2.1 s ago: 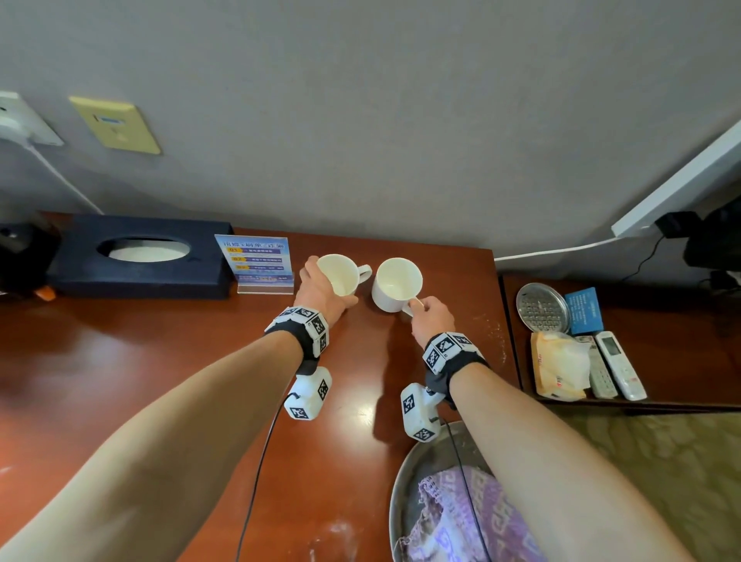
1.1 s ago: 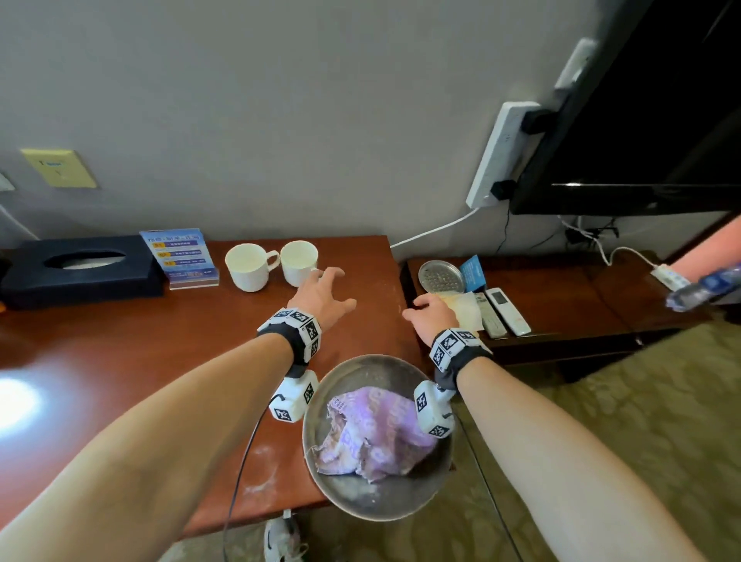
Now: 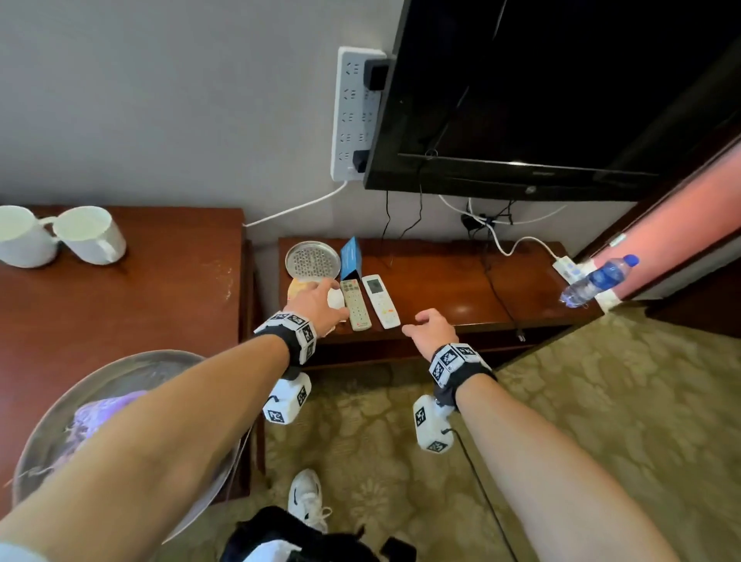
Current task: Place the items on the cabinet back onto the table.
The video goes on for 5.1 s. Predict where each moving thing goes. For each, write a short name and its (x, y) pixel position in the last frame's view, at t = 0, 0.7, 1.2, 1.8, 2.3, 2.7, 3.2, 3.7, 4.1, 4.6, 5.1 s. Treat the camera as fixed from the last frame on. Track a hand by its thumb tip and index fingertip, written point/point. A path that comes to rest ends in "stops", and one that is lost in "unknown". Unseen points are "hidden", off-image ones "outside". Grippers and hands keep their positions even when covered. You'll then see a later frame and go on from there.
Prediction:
grey TV remote: (355, 305) (355, 305) (356, 296) (359, 297) (362, 299) (359, 290) (335, 282) (281, 295) (212, 334) (97, 339) (116, 303)
white air conditioner remote: (381, 301) (381, 301) (380, 297) (382, 296) (383, 295) (395, 295) (382, 284) (349, 299) (309, 328) (221, 325) (212, 309)
left hand: (349, 309)/(338, 285) (362, 308)/(349, 297) (369, 307)/(346, 292) (373, 313)/(346, 296) (379, 316)/(350, 301) (371, 306)/(343, 286) (344, 304)/(316, 269) (297, 323)/(259, 288) (235, 365)/(183, 327) (122, 366)/(72, 332) (129, 326)/(102, 297)
right hand: (406, 325)/(416, 316) (396, 305)/(401, 294) (379, 309)/(374, 288) (384, 306)/(381, 280) (385, 309)/(392, 291) (394, 309)/(402, 293) (376, 300)/(389, 282) (341, 322)/(352, 300) (296, 353)/(311, 331) (202, 350)/(230, 328) (188, 323)/(220, 312)

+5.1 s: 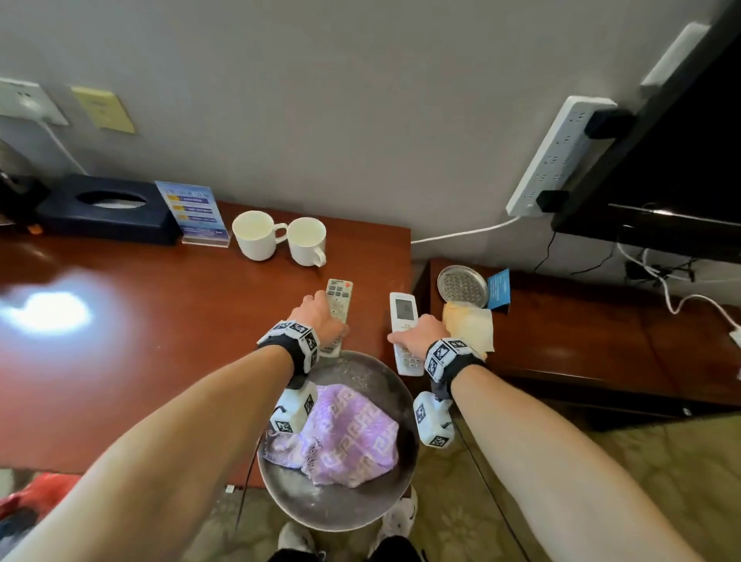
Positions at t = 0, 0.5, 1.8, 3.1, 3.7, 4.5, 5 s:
white air conditioner remote: (405, 326) (390, 315) stops
yellow tissue pack: (469, 327) (469, 327) (469, 327) (469, 327) (471, 328) (471, 325) (483, 309)
small blue tent card: (498, 290) (498, 290) (498, 290) (498, 290) (499, 290) (502, 296) (521, 287)
left hand: (348, 330)/(324, 299) (356, 322)/(333, 298) (364, 317)/(355, 287) (488, 341)/(468, 315) (469, 335)/(445, 310) (455, 314)/(446, 317) (468, 301)/(458, 302)
right hand: (389, 336)/(409, 329) (379, 326)/(398, 320) (408, 330)/(426, 314) (527, 339)/(531, 323) (503, 305)/(513, 302) (522, 301)/(525, 305) (545, 299)/(552, 303)

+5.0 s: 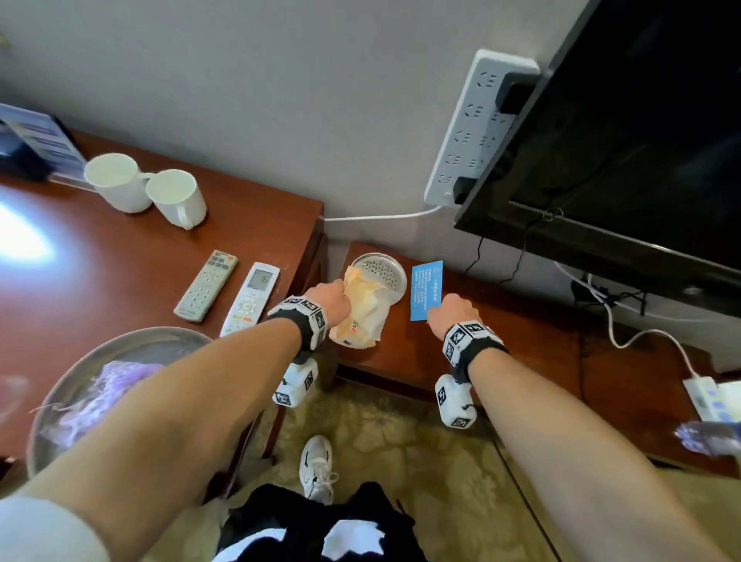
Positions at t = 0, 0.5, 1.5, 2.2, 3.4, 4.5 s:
yellow tissue pack: (362, 308) (312, 346) (95, 297) (133, 288) (155, 269) (143, 274)
small blue tent card: (426, 290) (389, 323) (161, 285) (207, 274) (248, 240) (245, 238)
left hand: (342, 296)/(337, 295) (277, 338)/(269, 339) (40, 279)/(43, 289) (112, 293)/(107, 249) (155, 292)/(172, 250) (224, 308)/(236, 270)
right hand: (434, 308)/(441, 314) (402, 355)/(410, 357) (158, 302)/(172, 307) (214, 288)/(227, 296) (266, 231)/(277, 228) (302, 326)/(330, 307)

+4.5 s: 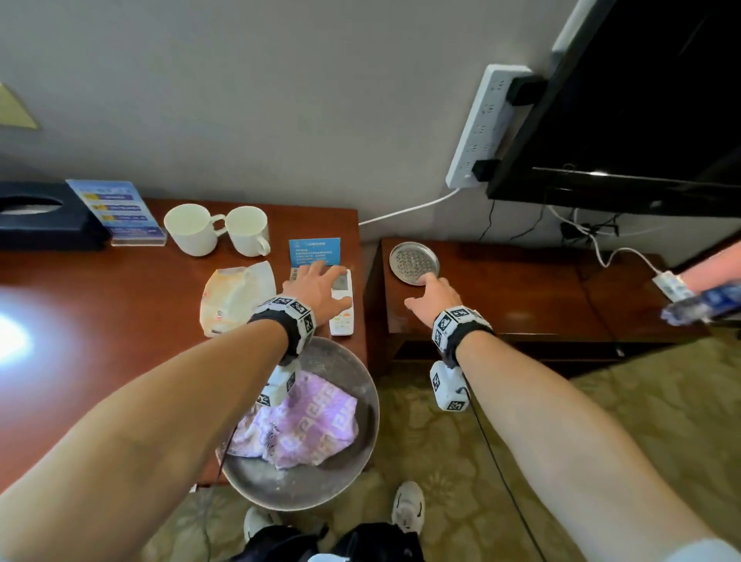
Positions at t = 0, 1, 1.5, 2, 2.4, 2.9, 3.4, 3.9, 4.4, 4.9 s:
round perforated metal tray: (413, 263) (413, 263) (416, 261) (413, 269) (426, 272) (477, 284) (563, 311) (640, 332) (658, 301) (654, 296)
left hand: (353, 299)/(346, 269) (437, 286)/(419, 265) (417, 264)/(396, 251) (410, 268)/(391, 255) (418, 261)/(402, 249) (474, 252)/(470, 253) (571, 280)/(572, 275) (650, 299)/(656, 294) (676, 268)/(681, 267) (672, 268)/(673, 263)
right hand: (411, 298)/(423, 280) (479, 294)/(485, 280) (441, 271)/(451, 261) (431, 269)/(437, 268) (457, 268)/(454, 265) (518, 279)/(514, 276) (614, 308)/(609, 302) (708, 339)/(709, 341) outside (740, 291)/outside

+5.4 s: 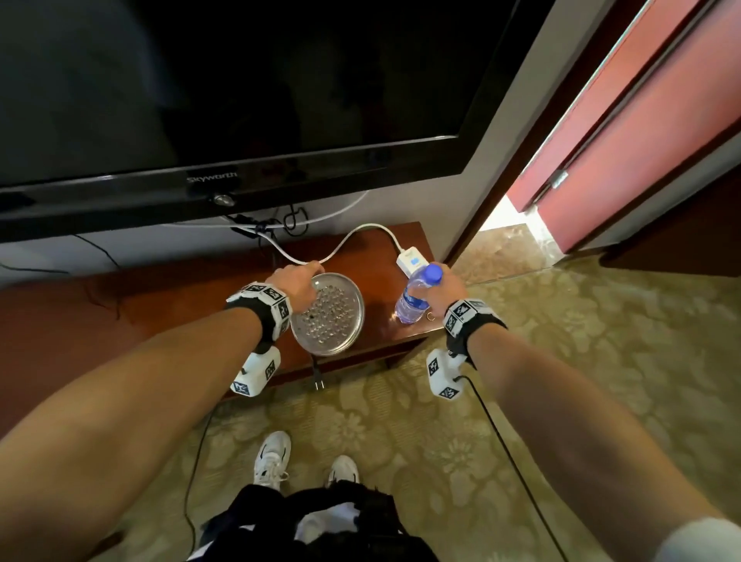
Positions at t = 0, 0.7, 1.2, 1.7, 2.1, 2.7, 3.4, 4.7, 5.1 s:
round perforated metal tray: (328, 313) (243, 333) outside outside outside hidden outside outside outside
water bottle with blue cap: (417, 294) (326, 302) (127, 392) outside outside outside outside outside outside
left hand: (313, 285)/(322, 272) (204, 316)/(210, 294) outside outside unknown
right hand: (408, 292)/(424, 271) (306, 303)/(315, 287) (51, 432)/(73, 407) outside outside unknown

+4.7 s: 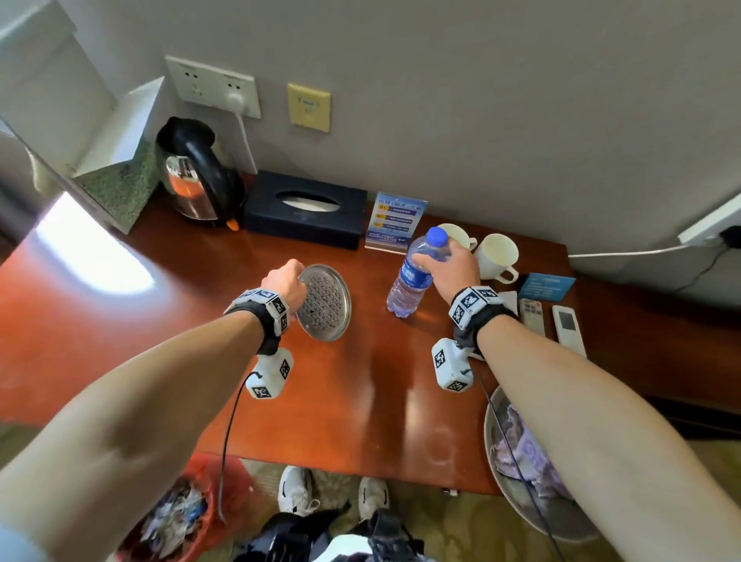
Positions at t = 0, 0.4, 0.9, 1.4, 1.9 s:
round perforated metal tray: (323, 302) (330, 288) (336, 290) stops
left hand: (301, 281)/(302, 271) (302, 277)/(305, 264) (310, 299)/(313, 281) (313, 301)/(314, 283) (332, 292)/(325, 267)
right hand: (414, 255)/(428, 243) (400, 266)/(427, 255) (398, 286)/(435, 262) (398, 275)/(428, 257) (401, 296)/(426, 282)

